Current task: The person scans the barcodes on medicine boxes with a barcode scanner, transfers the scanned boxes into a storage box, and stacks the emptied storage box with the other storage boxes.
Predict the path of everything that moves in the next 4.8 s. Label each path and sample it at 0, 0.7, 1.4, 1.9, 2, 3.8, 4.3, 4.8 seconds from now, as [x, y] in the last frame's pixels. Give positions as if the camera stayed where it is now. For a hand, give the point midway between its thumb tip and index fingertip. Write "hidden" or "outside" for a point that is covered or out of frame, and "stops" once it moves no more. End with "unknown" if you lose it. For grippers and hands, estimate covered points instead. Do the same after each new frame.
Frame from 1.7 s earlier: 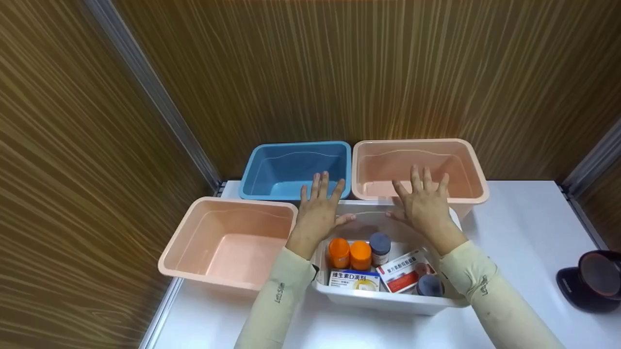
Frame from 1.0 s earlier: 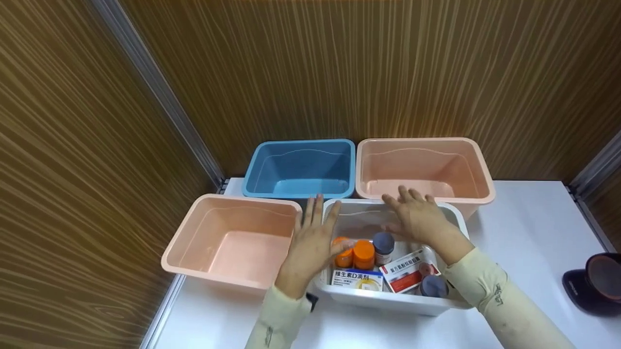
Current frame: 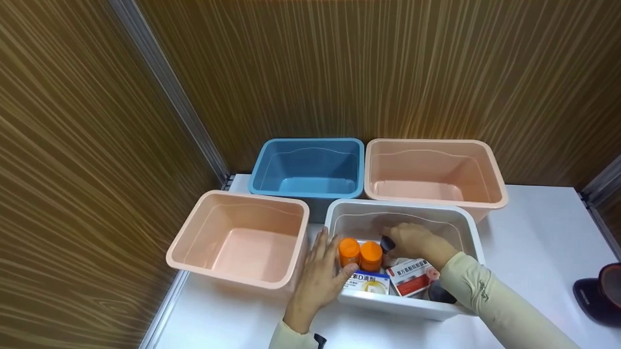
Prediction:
gray-capped medicine bottle: [388, 249] [396, 235] [413, 225] [441, 219] [458, 221] hidden hidden [565, 249]
right hand: [389, 249] [398, 231] [414, 206] [446, 208] [457, 208] unknown

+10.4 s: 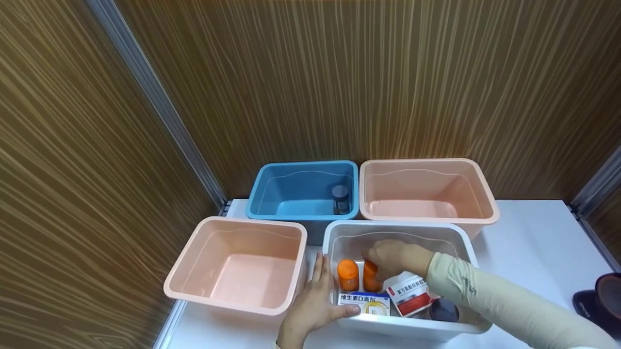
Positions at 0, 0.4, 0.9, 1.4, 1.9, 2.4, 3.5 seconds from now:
orange medicine bottle: [373, 275] [380, 256] [394, 244] [414, 225] [454, 221] [511, 227] [578, 270]
right hand: [378, 273] [385, 250] [395, 239] [418, 218] [455, 211] [512, 219] [588, 263]

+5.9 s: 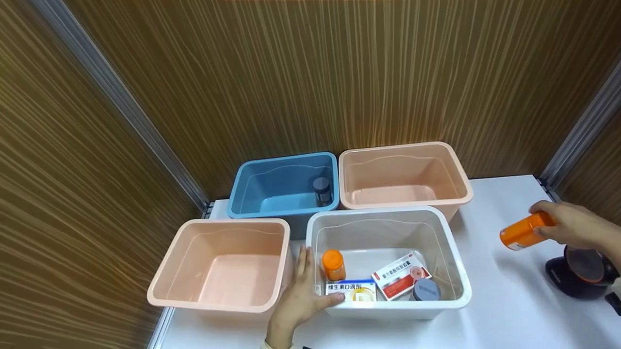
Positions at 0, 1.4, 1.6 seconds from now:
orange medicine bottle: hidden [456, 180] [428, 177]

